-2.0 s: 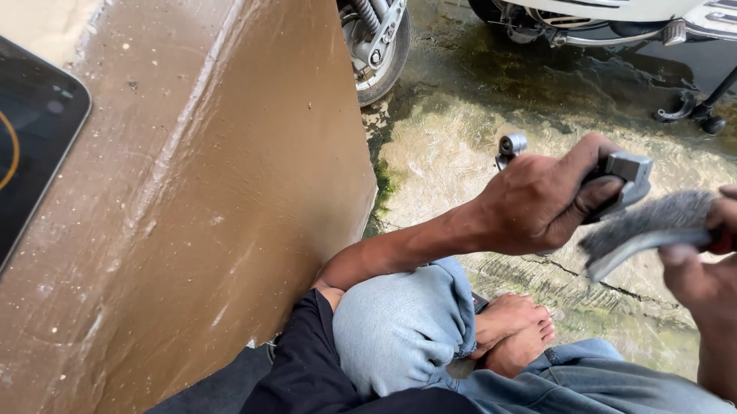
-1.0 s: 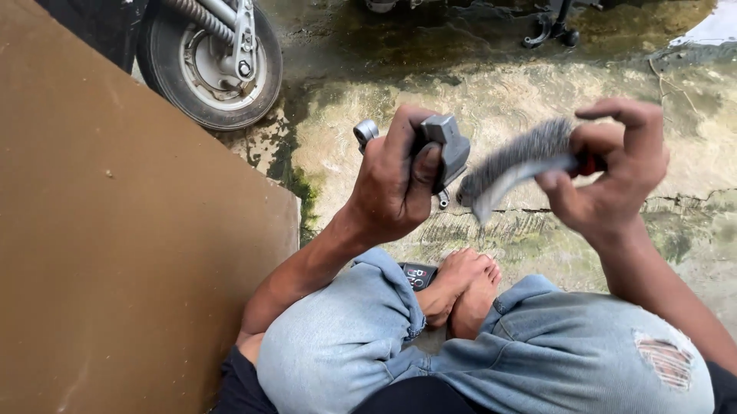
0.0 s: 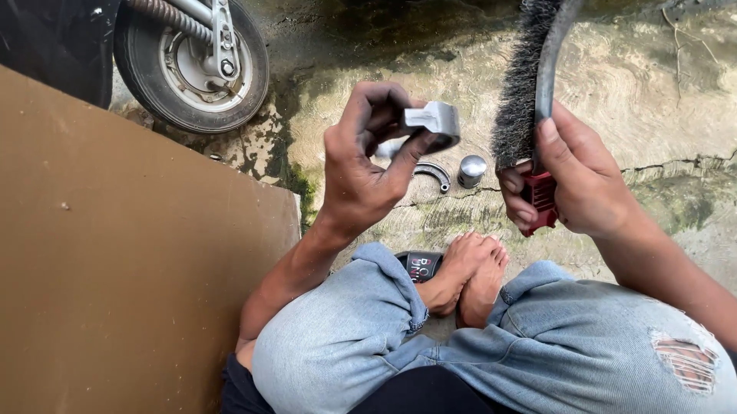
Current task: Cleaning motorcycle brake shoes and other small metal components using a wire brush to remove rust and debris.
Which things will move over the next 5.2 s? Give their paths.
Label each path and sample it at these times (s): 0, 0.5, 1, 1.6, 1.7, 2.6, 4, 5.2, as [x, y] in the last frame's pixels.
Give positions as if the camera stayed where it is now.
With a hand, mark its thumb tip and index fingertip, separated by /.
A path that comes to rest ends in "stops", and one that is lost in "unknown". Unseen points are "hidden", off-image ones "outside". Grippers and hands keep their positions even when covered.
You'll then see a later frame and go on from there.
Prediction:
curved metal brake shoe: [428, 124] [436, 116] [436, 116] [440, 118] [440, 119] [436, 137] [422, 134] [419, 140]
wire brush with red handle: [534, 115] [509, 129] [501, 130] [497, 129] [496, 130] [501, 128] [521, 133] [500, 137]
left hand: [437, 144]/[412, 104] [431, 141]/[418, 116] [434, 140]/[426, 120] [436, 147]/[433, 130] [435, 148]/[434, 131] [443, 150]/[437, 122] [416, 130]/[417, 105] [416, 139]/[401, 104]
right hand: [539, 127]/[503, 111] [528, 142]/[483, 145] [521, 144]/[477, 131] [519, 144]/[479, 109] [520, 144]/[480, 108] [525, 143]/[488, 106] [534, 177]/[517, 126] [533, 178]/[526, 144]

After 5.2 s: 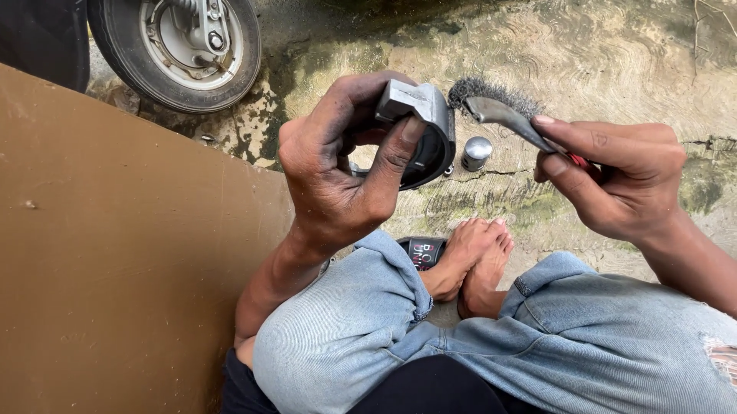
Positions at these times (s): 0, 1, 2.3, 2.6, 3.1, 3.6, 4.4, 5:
curved metal brake shoe: [426, 129] [420, 127] [423, 125] [424, 124] [418, 122] [421, 121] [420, 121] [416, 112]
left hand: [423, 128]/[406, 88] [420, 122]/[399, 79] [415, 120]/[395, 81] [417, 119]/[397, 81] [410, 117]/[393, 80] [411, 114]/[396, 78] [408, 116]/[393, 77] [409, 103]/[387, 66]
right hand: [547, 167]/[542, 130] [544, 160]/[536, 138] [543, 159]/[531, 137] [540, 158]/[529, 134] [538, 165]/[528, 142] [538, 163]/[531, 141] [537, 169]/[528, 143] [536, 172]/[524, 145]

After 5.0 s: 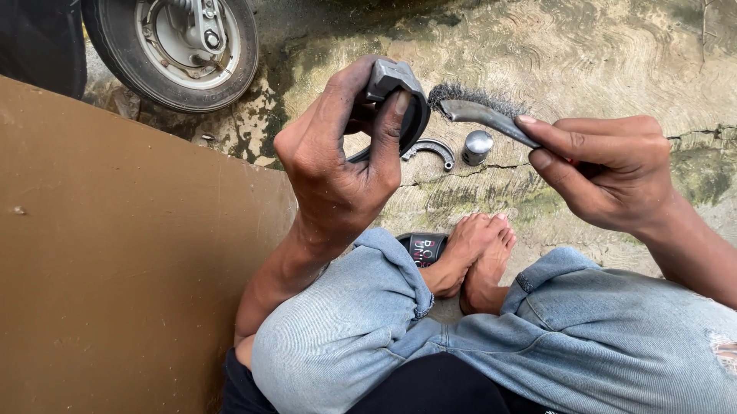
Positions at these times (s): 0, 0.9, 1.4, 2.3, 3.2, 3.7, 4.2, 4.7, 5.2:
curved metal brake shoe: [408, 106] [404, 98] [416, 123] [403, 161] [409, 164] [407, 167] [402, 166] [405, 172] [409, 165]
wire brush with red handle: [497, 117] [497, 120] [499, 127] [492, 154] [480, 139] [477, 144] [481, 138] [485, 145] [481, 134]
left hand: [401, 96]/[377, 58] [415, 115]/[394, 86] [430, 138]/[407, 109] [403, 178]/[387, 154] [423, 174]/[397, 158] [413, 187]/[389, 165] [410, 185]/[384, 163] [411, 193]/[386, 170] [417, 179]/[394, 163]
right hand: [535, 165]/[522, 137] [541, 154]/[503, 114] [534, 154]/[497, 122] [523, 174]/[491, 146] [509, 162]/[482, 135] [508, 166]/[478, 139] [512, 162]/[483, 134] [515, 169]/[484, 140] [508, 164]/[479, 131]

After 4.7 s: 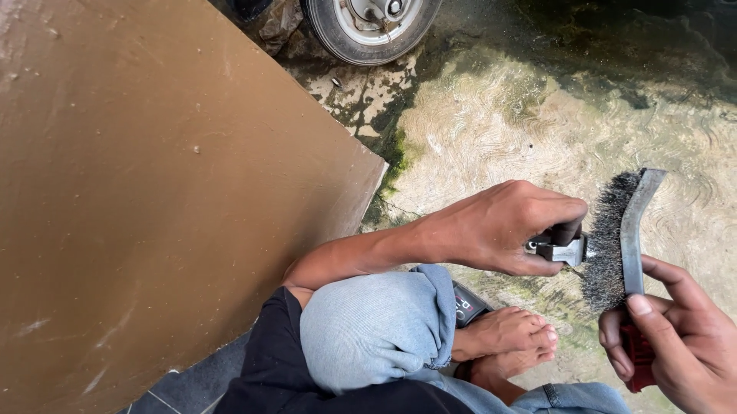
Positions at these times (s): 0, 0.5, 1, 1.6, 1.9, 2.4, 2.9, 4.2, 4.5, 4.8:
curved metal brake shoe: [564, 251] [565, 244] [567, 233] [557, 223] [536, 193] [501, 215] [495, 218] [480, 229] [483, 225] [484, 222]
wire brush with red handle: [624, 262] [631, 253] [633, 245] [610, 245] [608, 237] [563, 236] [533, 231] [542, 214] [540, 214] [535, 218]
left hand: [552, 267]/[553, 240] [558, 256]/[558, 236] [562, 247]/[565, 226] [557, 233]/[556, 216] [535, 206]/[537, 192] [497, 221]/[496, 211] [484, 224]/[484, 219] [477, 240]/[463, 241] [480, 238]/[465, 241] [483, 234]/[467, 237]
right hand: [640, 301]/[625, 257] [640, 295]/[630, 249] [635, 287]/[632, 248] [616, 288]/[617, 246] [613, 276]/[612, 241] [570, 261]/[563, 241] [545, 255]/[540, 233] [545, 243]/[546, 223] [544, 244]/[544, 224] [545, 249]/[549, 225]

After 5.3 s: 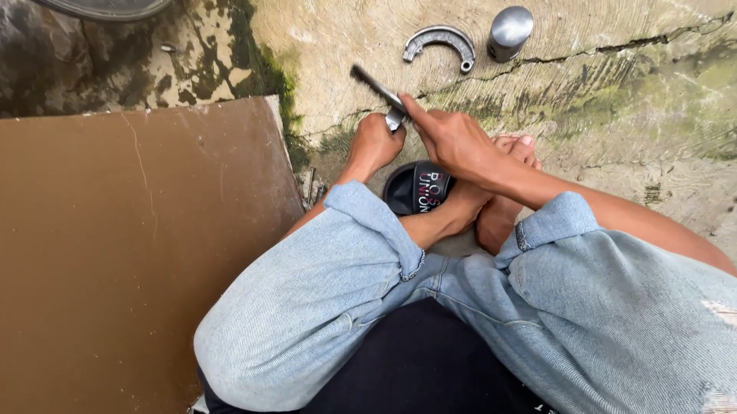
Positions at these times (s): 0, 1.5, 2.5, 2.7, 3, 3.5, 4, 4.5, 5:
curved metal brake shoe: [394, 118] [380, 117] [381, 130] [384, 127] stops
wire brush with red handle: [386, 93] [414, 125] [423, 132] [431, 129] [425, 126] [423, 133] [434, 126] [381, 161] [432, 133]
left hand: [400, 129]/[393, 141] [387, 128]/[379, 144] [388, 139]/[377, 154] [385, 138]/[373, 155] [388, 140]/[376, 159] [390, 141]/[380, 157] [393, 144]/[383, 159] [396, 142]/[386, 161] [388, 143]/[378, 156]
right hand: [420, 122]/[401, 98] [450, 144]/[428, 124] [447, 159]/[429, 127] [455, 153]/[438, 130] [453, 154]/[438, 131] [450, 158]/[434, 135] [456, 151]/[439, 130] [434, 165]/[405, 149] [453, 156]/[439, 136]

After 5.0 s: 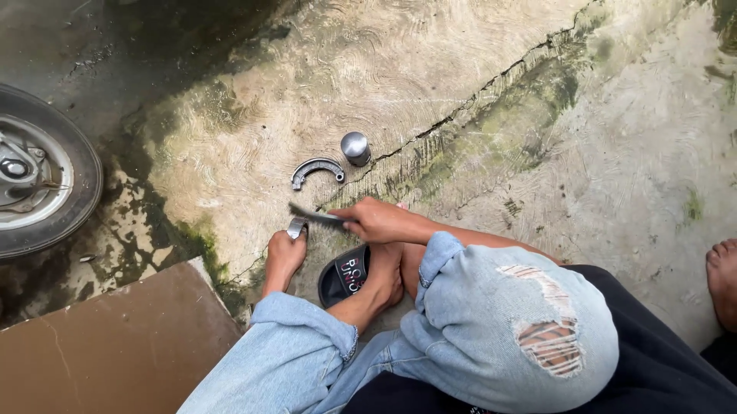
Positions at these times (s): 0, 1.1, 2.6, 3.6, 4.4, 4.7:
curved metal brake shoe: [297, 228] [292, 227] [295, 223] [292, 213] [304, 217] [285, 212]
wire brush with red handle: [322, 217] [318, 217] [310, 213] [320, 224] [308, 216] [315, 231]
left hand: [301, 236]/[299, 250] [299, 233]/[298, 252] [299, 226]/[298, 242] [298, 224]/[297, 237] [304, 230]/[303, 239] [292, 221]/[294, 233]

